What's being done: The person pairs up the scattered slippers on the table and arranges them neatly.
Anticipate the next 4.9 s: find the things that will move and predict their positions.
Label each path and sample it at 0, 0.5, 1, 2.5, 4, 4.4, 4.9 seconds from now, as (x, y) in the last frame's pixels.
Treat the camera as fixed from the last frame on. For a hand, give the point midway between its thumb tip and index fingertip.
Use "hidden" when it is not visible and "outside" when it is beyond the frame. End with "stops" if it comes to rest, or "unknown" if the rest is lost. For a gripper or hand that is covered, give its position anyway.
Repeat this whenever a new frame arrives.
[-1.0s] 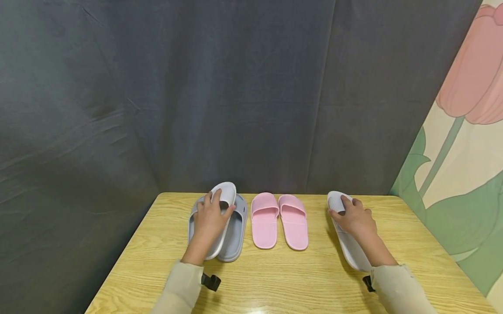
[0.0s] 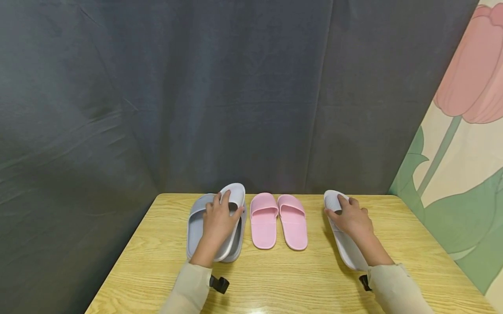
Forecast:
white slipper: (227, 222) (231, 222) (238, 222) (256, 222) (274, 223) (279, 224) (284, 224)
white slipper: (347, 230) (346, 229) (345, 229) (341, 228) (339, 228) stops
left hand: (241, 200) (245, 199) (252, 200) (272, 200) (289, 203) (295, 203) (300, 203)

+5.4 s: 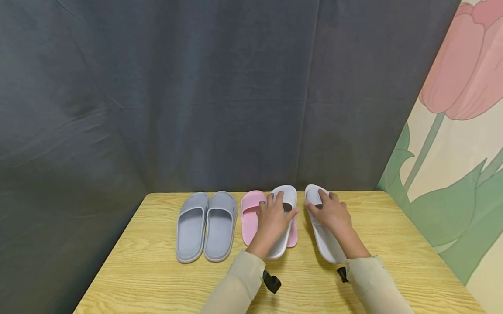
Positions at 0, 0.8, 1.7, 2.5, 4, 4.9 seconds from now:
white slipper: (280, 222) (288, 220) (297, 223) (303, 222) (315, 223) (317, 226)
white slipper: (325, 223) (328, 223) (335, 225) (338, 225) (348, 224) (351, 226)
left hand: (295, 201) (303, 200) (312, 202) (319, 202) (329, 203) (329, 205)
right hand: (320, 197) (324, 197) (331, 199) (335, 199) (344, 198) (345, 202)

